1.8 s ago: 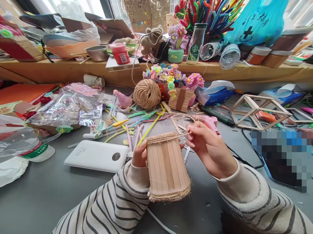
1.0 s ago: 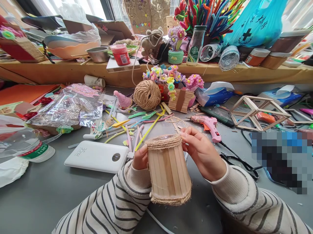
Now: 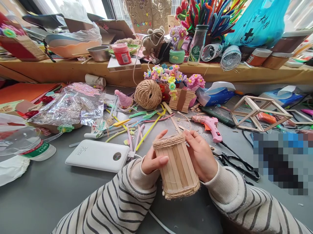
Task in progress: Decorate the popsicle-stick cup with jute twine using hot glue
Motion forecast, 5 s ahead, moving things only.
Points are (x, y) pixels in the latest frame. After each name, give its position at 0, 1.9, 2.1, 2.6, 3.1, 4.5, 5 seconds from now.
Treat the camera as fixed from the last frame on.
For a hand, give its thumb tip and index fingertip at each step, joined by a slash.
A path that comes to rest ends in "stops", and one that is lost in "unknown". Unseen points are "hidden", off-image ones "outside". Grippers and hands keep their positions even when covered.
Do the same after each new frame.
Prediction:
popsicle-stick cup: (176, 167) (180, 155) (179, 157) (177, 160) (176, 161) (176, 164) (171, 159)
strand of jute twine: (184, 129) (194, 121) (190, 124) (188, 126) (186, 127) (166, 111) (163, 152)
left hand: (167, 157)/(166, 128) (166, 155)/(180, 143) (167, 152)/(181, 139) (168, 148)/(180, 138) (161, 141)/(168, 136) (166, 137)/(182, 143) (159, 133)/(174, 137)
right hand: (184, 130)/(185, 137) (193, 124)/(194, 131) (190, 127)/(191, 134) (187, 131)/(188, 137) (185, 130)/(187, 138) (165, 109)/(168, 113) (202, 118)/(205, 124)

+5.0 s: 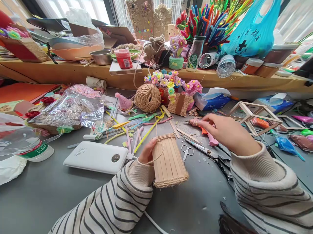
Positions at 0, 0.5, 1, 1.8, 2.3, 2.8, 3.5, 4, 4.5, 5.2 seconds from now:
popsicle-stick cup: (169, 161) (170, 162) (171, 160) (164, 154) stops
pink hot glue gun: (205, 128) (207, 123) (208, 120) (186, 122) (181, 126) (179, 127) (180, 127) (180, 127) (182, 126) (183, 125)
strand of jute twine: (160, 154) (161, 159) (161, 160) (157, 163) (160, 164) (161, 163) stops
left hand: (157, 136)/(172, 140) (157, 137)/(170, 140) (158, 137)/(170, 140) (143, 140)/(148, 131) (146, 142)/(153, 133) (147, 141)/(153, 133) (144, 142)/(151, 134) (143, 142)/(152, 133) (142, 141)/(152, 133) (145, 140)/(150, 129)

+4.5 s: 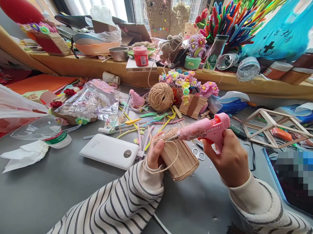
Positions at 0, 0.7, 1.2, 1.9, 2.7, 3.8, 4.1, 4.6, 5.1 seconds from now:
pink hot glue gun: (208, 129) (210, 128) (212, 127) (214, 124) (217, 123) (219, 121) (218, 121) stops
strand of jute twine: (173, 162) (173, 162) (172, 161) (172, 161) (171, 161) (170, 160) (169, 160) (168, 160) (165, 155)
left hand: (155, 139)/(164, 132) (160, 139)/(163, 128) (156, 138)/(163, 130) (157, 137)/(162, 130) (157, 138)/(163, 131) (156, 137)/(164, 132) (155, 137)/(163, 132) (155, 136)/(164, 130) (154, 133)/(170, 130)
right hand: (203, 139)/(213, 132) (204, 138)/(216, 132) (207, 137)/(217, 131) (210, 135)/(220, 128) (212, 133)/(223, 126) (214, 131)/(225, 123) (214, 132)/(224, 125) (215, 132)/(220, 124) (214, 131)/(220, 125)

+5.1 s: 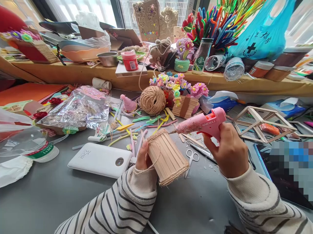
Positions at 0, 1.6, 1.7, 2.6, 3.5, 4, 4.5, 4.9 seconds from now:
popsicle-stick cup: (167, 157) (178, 171) (178, 171) (178, 173) (177, 177) (177, 179) (177, 179) (178, 183)
pink hot glue gun: (205, 124) (214, 132) stops
strand of jute twine: (157, 161) (174, 170) (177, 166) (194, 146) (195, 145) (192, 144) (189, 141) (187, 141)
right hand: (204, 133)/(209, 126) (188, 165)/(186, 168) (189, 163)/(189, 165) (206, 129)/(206, 138) (203, 131)/(204, 140) (197, 135)/(198, 143) (189, 139)/(193, 148) (186, 142)/(193, 152)

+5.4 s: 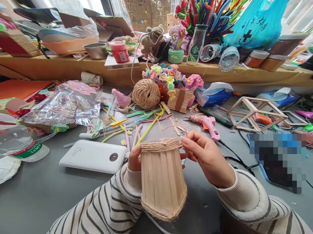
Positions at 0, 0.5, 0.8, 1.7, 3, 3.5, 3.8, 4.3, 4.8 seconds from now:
popsicle-stick cup: (163, 179) (164, 178) (167, 169) (170, 171) (170, 175) (167, 171) (167, 175) (165, 158) (174, 140)
strand of jute twine: (180, 135) (180, 135) (179, 133) (175, 138) (174, 137) (171, 137) (169, 139) hidden hidden
left hand: (143, 141)/(178, 141) (149, 144)/(176, 142) (152, 142)/(174, 145) (164, 147)/(178, 143) (159, 148)/(174, 143) (156, 143)/(175, 142) (156, 145)/(176, 143) (146, 137)/(164, 134) (152, 138)/(164, 132)
right hand: (181, 137)/(189, 149) (181, 137)/(189, 147) (177, 135)/(181, 142) (175, 148)/(175, 131) (176, 148)/(173, 132) (180, 143)/(176, 132) (177, 146)/(172, 136) (187, 154)/(179, 132) (192, 129)/(182, 127)

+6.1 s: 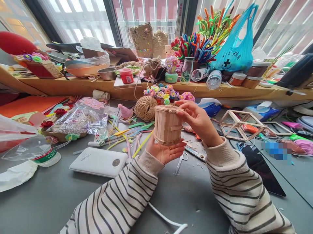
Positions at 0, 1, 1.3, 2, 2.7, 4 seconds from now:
popsicle-stick cup: (168, 125) (167, 125) (167, 125) (162, 123) (165, 125) (160, 126)
left hand: (156, 128)/(182, 139) (152, 129)/(175, 134) (152, 130)/(178, 137) (147, 129)/(169, 129) (150, 130)/(170, 129) (148, 130)/(172, 133)
right hand: (176, 111)/(178, 114) (174, 114)/(176, 115) (181, 108)/(175, 112) (183, 111)/(172, 110) (176, 119)/(176, 121) (182, 114)/(169, 120)

